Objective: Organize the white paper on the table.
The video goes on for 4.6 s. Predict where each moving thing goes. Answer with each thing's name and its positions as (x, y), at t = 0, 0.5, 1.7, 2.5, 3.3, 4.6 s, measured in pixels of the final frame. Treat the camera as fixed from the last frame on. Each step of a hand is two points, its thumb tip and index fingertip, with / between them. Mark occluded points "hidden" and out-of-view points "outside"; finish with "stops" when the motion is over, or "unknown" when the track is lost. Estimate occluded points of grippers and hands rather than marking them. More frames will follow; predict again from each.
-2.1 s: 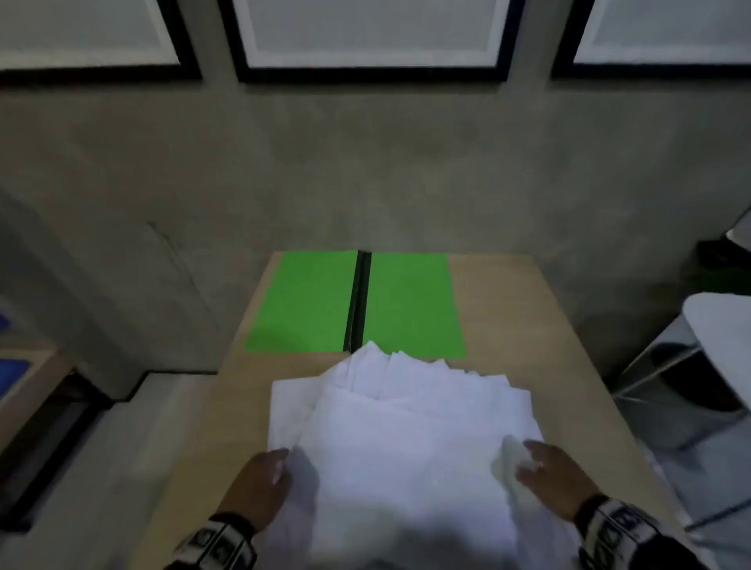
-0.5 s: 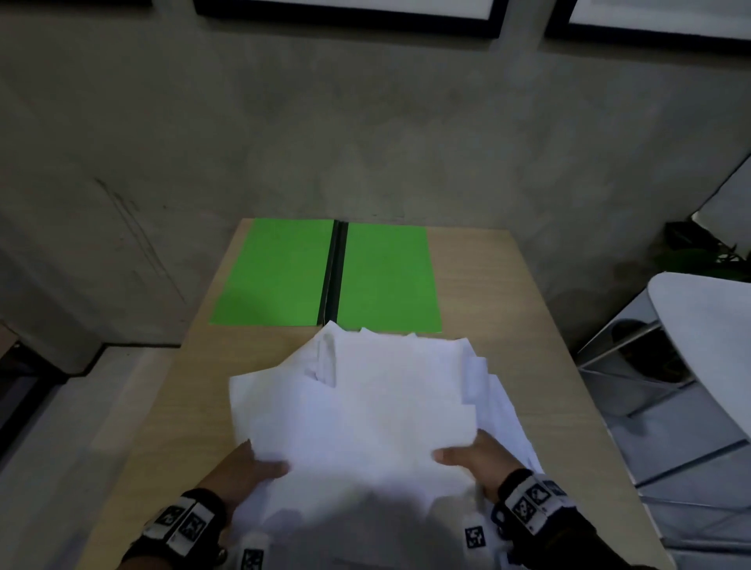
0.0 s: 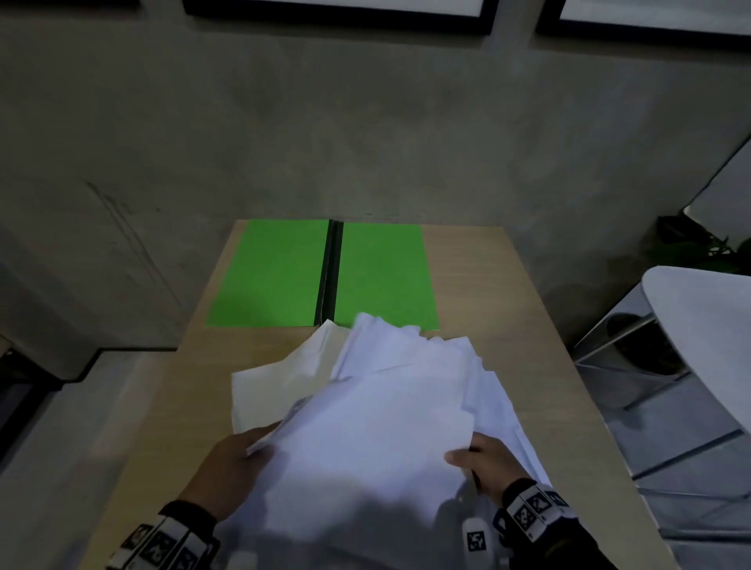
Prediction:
stack of white paper: (370, 447) (367, 446) (377, 412) (395, 394) (383, 414) (357, 427)
left hand: (272, 446)/(287, 442) (178, 468)/(158, 471) (293, 444)/(285, 428) (290, 401)/(293, 380) (314, 423)/(316, 392) (310, 425)/(310, 416)
right hand: (449, 459)/(443, 448) (465, 408)/(491, 391) (453, 424)/(453, 401) (473, 374)/(469, 356) (449, 343)/(452, 343) (438, 420)/(443, 390)

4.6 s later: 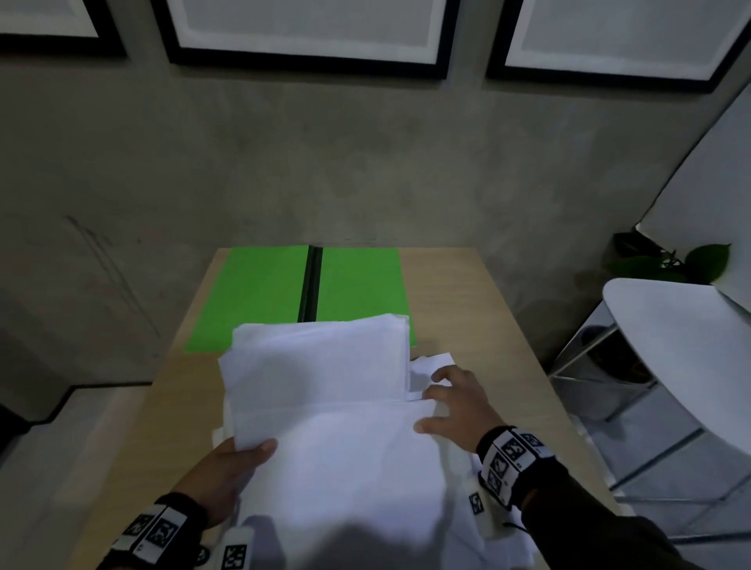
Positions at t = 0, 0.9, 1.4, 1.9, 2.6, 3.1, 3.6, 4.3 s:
stack of white paper: (334, 441) (357, 469) (380, 470) (379, 468) (357, 446) (313, 415) (302, 414) (335, 425)
left hand: (287, 440)/(289, 432) (291, 469)/(299, 465) (302, 500)/(310, 491) (305, 491)/(310, 486) (327, 504)/(317, 476) (286, 486)/(279, 459) (279, 467)/(276, 447) (305, 481)/(297, 453)
right hand: (413, 429)/(419, 402) (426, 421)/(414, 419) (487, 403)/(482, 408) (461, 490)/(454, 491) (392, 489)/(386, 471) (430, 398)/(415, 377) (410, 335)/(405, 333) (406, 312)/(391, 313)

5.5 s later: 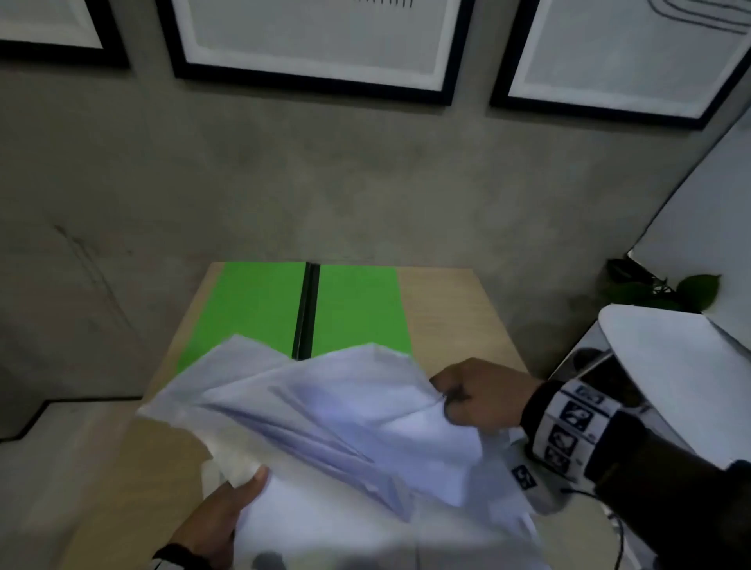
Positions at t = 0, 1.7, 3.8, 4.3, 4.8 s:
stack of white paper: (334, 452) (348, 440) (383, 387) (340, 452) (337, 449)
left hand: (270, 463)/(279, 446) (252, 468)/(225, 443) (266, 450)/(271, 455) unknown
right hand: (449, 410)/(431, 414) (419, 392)/(451, 390) (469, 367)/(446, 354) (389, 440)/(411, 388) (389, 457)/(376, 425)

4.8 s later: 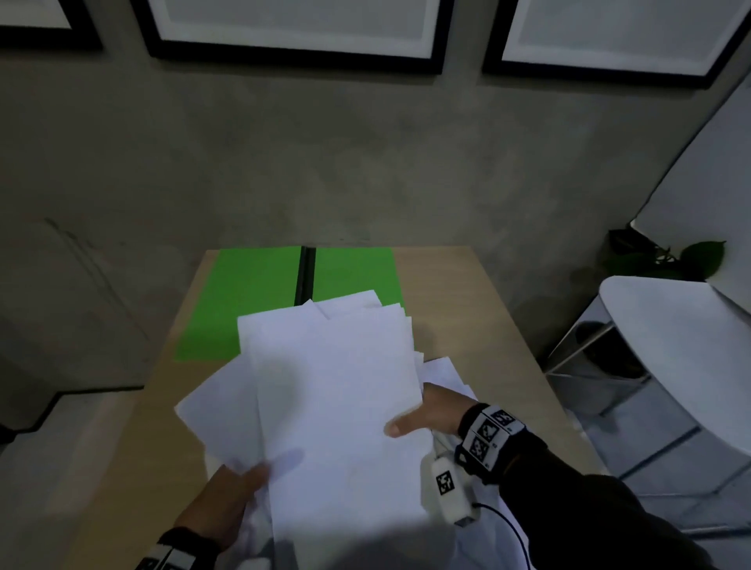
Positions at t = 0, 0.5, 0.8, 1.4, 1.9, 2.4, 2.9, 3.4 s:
stack of white paper: (334, 429) (288, 415) (272, 401) (325, 413) (322, 394) (341, 387) (343, 415) (341, 409)
left hand: (280, 456)/(290, 462) (248, 438)/(259, 420) (231, 435)/(255, 437) (260, 433)/(270, 416) (261, 394)/(262, 437) (288, 367)/(271, 326) (270, 412)/(264, 337) (315, 433)/(302, 417)
right hand: (385, 435)/(372, 404) (419, 408)/(416, 407) (464, 318)/(476, 335) (399, 422)/(407, 414) (373, 386)/(374, 364) (390, 382)/(394, 343) (392, 420)/(392, 363) (382, 427)/(392, 408)

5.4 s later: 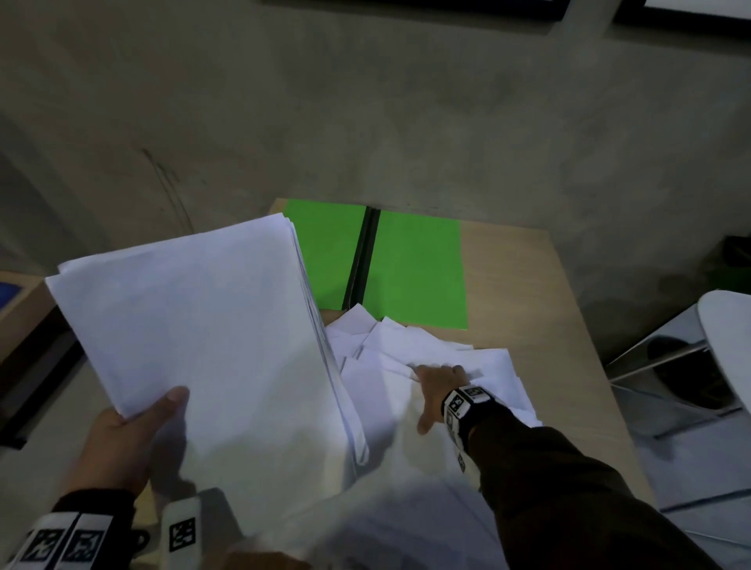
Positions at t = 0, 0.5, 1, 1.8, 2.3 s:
stack of white paper: (217, 370) (244, 371) (357, 376) (367, 365) (361, 340)
few loose white sheets: (405, 411) (483, 313) hidden hidden hidden
left hand: (187, 385)/(176, 384) (207, 385)/(202, 393) (267, 350)/(286, 354) (327, 348)/(316, 331) (321, 363)/(309, 379)
right hand: (423, 426)/(416, 369) (538, 307)/(534, 307) (412, 370)/(414, 345) (413, 368)/(418, 352) (397, 375)/(405, 373)

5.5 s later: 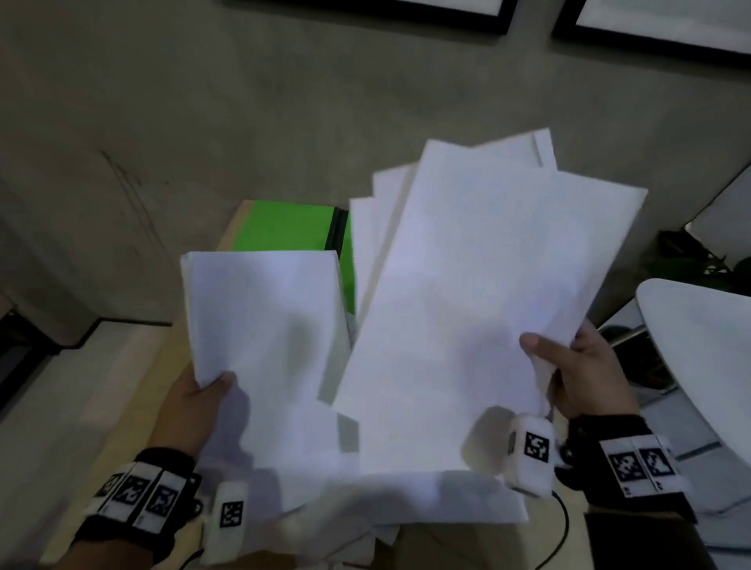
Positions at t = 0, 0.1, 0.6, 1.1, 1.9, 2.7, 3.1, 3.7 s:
stack of white paper: (270, 370) (271, 373) (339, 372) (355, 377) (375, 396) (534, 379) (544, 376) (520, 374)
few loose white sheets: (469, 306) (436, 298) hidden hidden hidden hidden hidden hidden
messy pile of white sheets: (375, 505) (375, 505) (375, 505) (375, 505) (375, 505) (340, 389) (345, 402) (327, 402)
left hand: (236, 371)/(226, 366) (251, 374)/(246, 369) (271, 350)/(284, 354) (315, 356)/(309, 329) (339, 385)/(333, 360) (383, 409)/(384, 390) (352, 388)/(341, 372) (305, 404)/(287, 408)
right hand: (526, 341)/(528, 309) (494, 330)/(494, 301) (402, 357)/(401, 345) (407, 355)/(417, 320) (408, 403)/(420, 377) (561, 412)/(558, 420) (561, 423)/(555, 429) (537, 414)/(534, 412)

